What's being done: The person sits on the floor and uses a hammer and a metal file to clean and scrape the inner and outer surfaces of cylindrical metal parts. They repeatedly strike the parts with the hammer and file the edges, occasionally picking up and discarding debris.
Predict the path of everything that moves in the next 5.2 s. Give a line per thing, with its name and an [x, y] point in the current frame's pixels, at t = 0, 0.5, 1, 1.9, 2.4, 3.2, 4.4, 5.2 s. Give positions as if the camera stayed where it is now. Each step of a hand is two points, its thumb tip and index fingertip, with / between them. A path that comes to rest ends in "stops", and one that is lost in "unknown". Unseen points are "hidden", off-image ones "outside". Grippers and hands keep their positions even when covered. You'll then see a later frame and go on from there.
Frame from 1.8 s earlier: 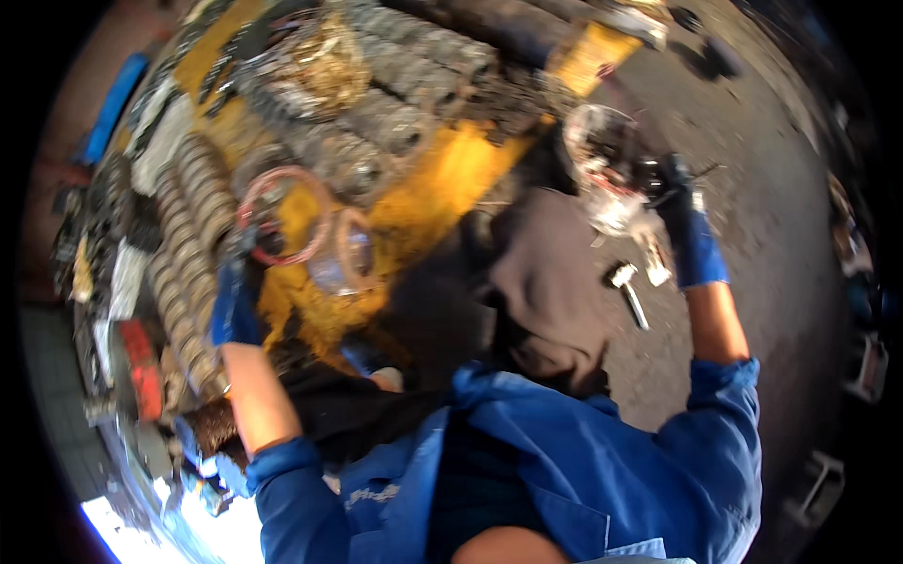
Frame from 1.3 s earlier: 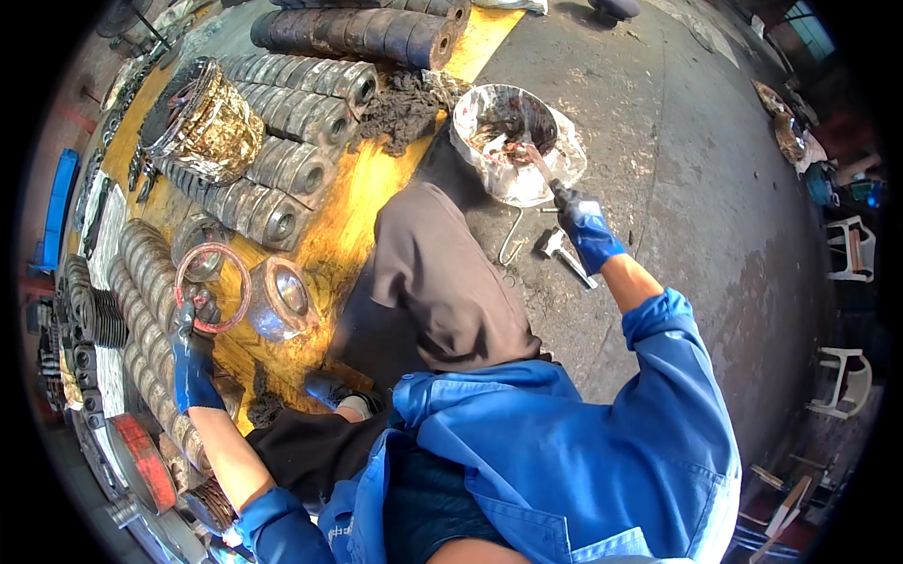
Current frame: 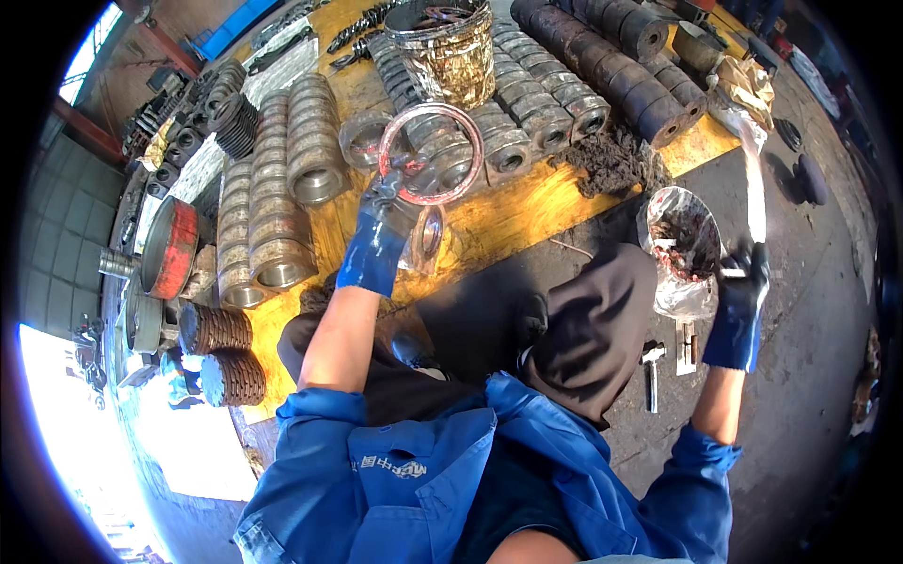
greasy reddish metal ring: [430, 154] [429, 194] [427, 188] [469, 164] [443, 199] [419, 209] [400, 139] [376, 133]
flat metal scraper with T-handle: [755, 202] [498, 171] [495, 182] [493, 201] [477, 217] [483, 217] [466, 209] [538, 133]
left hand: [395, 171]/[406, 158] [409, 212]/[411, 195] [417, 199]/[419, 189] [406, 188]/[402, 166] [432, 187]/[427, 175] [406, 192]/[401, 189] [376, 147]/[386, 145] [338, 159]/[351, 148]
right hand: [761, 250]/[743, 232] [534, 193]/[517, 196] [538, 213]/[518, 217] [516, 216]/[500, 212] [499, 227]/[488, 222] [517, 251]/[499, 221] [496, 229]/[485, 232] [592, 184]/[572, 182]

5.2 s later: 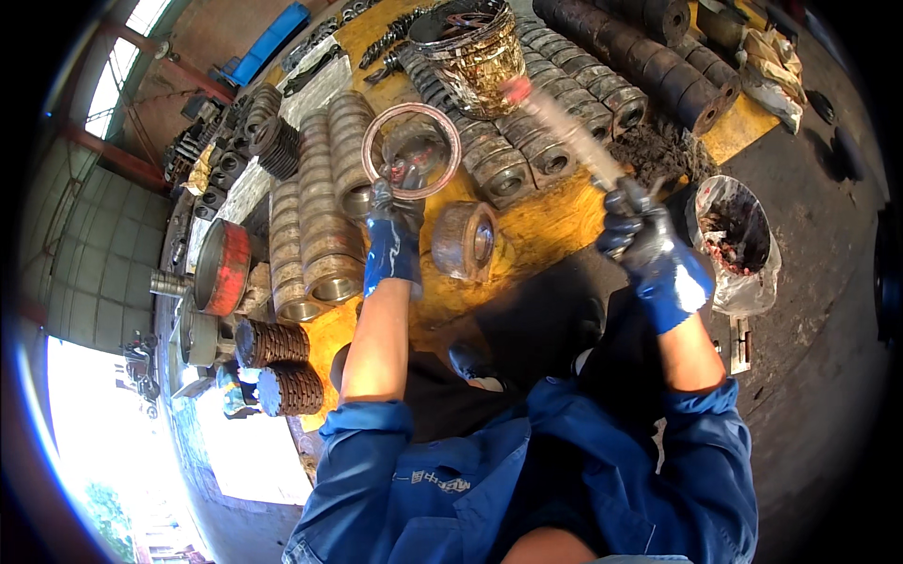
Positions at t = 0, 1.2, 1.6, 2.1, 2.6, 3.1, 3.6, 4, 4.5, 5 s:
greasy reddish metal ring: [412, 151] [441, 209] [452, 204] [413, 185] [380, 175] [408, 181] [389, 166] [423, 186] [441, 223] [419, 194]
flat metal scraper with T-handle: [571, 137] [738, 300] [753, 291] [781, 189] [469, 232] [524, 191] [501, 235] [522, 202] [521, 220] [525, 217]
left hand: [378, 180]/[389, 167] [426, 229]/[433, 223] [428, 236]/[435, 226] [399, 219]/[397, 203] [377, 222]/[376, 198] [390, 225]/[387, 207] [382, 213]/[378, 194] [397, 223]/[402, 205] [410, 234]/[418, 223] [399, 221]/[401, 209]
right hand: [631, 185]/[611, 185] [737, 347]/[737, 324] [761, 320]/[755, 314] [787, 263]/[777, 252] [536, 268]/[516, 272] [585, 242]/[557, 241] [560, 265]/[533, 267] [580, 240]/[562, 236] [574, 287]/[556, 230] [572, 242]/[561, 241]

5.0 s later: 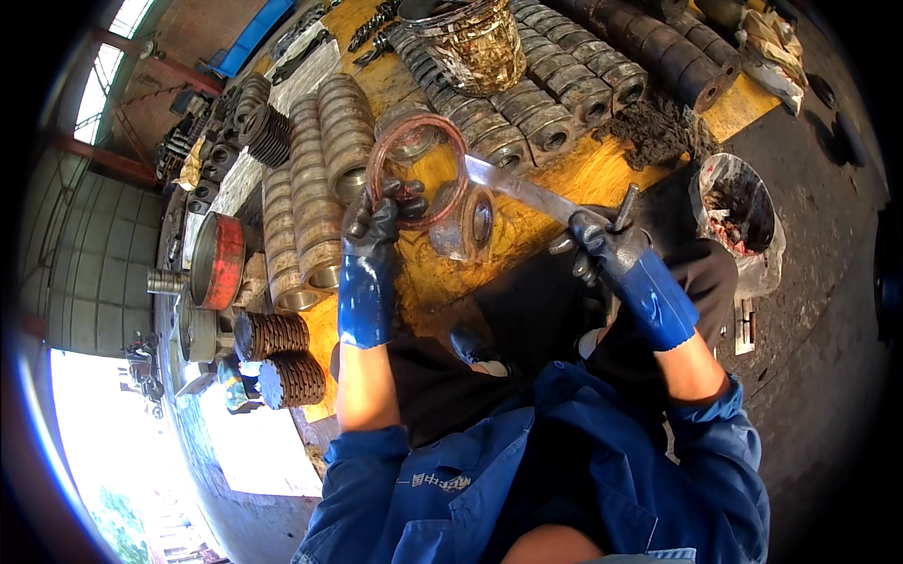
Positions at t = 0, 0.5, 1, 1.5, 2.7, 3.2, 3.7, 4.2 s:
greasy reddish metal ring: [418, 172] [413, 150] [434, 188] [421, 167] [396, 144] [429, 179] [403, 142] [400, 138]
flat metal scraper with T-handle: [531, 195] [503, 236] [521, 181] [537, 161] [494, 226] [536, 184] [529, 205] [518, 216]
left hand: [396, 202]/[398, 189] [381, 196]/[388, 181] [409, 214]/[419, 201] [395, 200]/[404, 186] [374, 193]/[379, 173] [399, 213]/[401, 200] [369, 192]/[370, 166] [381, 192]/[378, 165]
right hand: [581, 221]/[569, 220] [558, 253]/[539, 257] [573, 219]/[561, 202] [594, 202]/[567, 189] [556, 242]/[541, 251] [579, 200]/[566, 205] [587, 242]/[570, 245] [577, 251]/[562, 254]

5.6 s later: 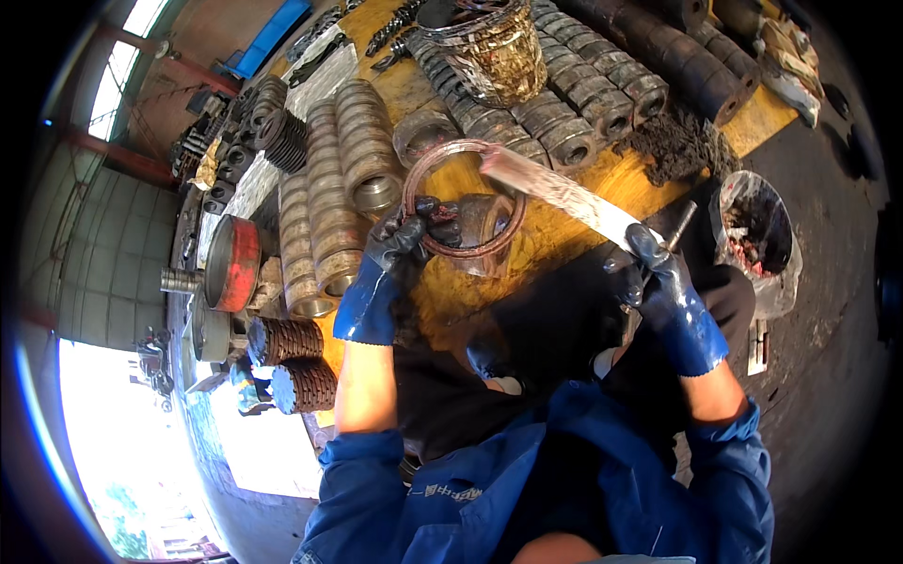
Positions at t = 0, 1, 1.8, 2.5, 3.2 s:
greasy reddish metal ring: [464, 197] [470, 53] hidden hidden hidden
flat metal scraper with T-handle: [569, 197] [588, 139] [646, 117] [824, 183] [763, 284]
left hand: [419, 221]/[436, 202] [431, 53]/[446, 52] [398, 201]/[410, 198] [443, 226]/[461, 218] [466, 259]/[484, 255]
right hand: [643, 233]/[631, 248] [651, 187]/[635, 194] [708, 182]/[690, 182] [831, 256]/[823, 244] [759, 328]/[761, 305]

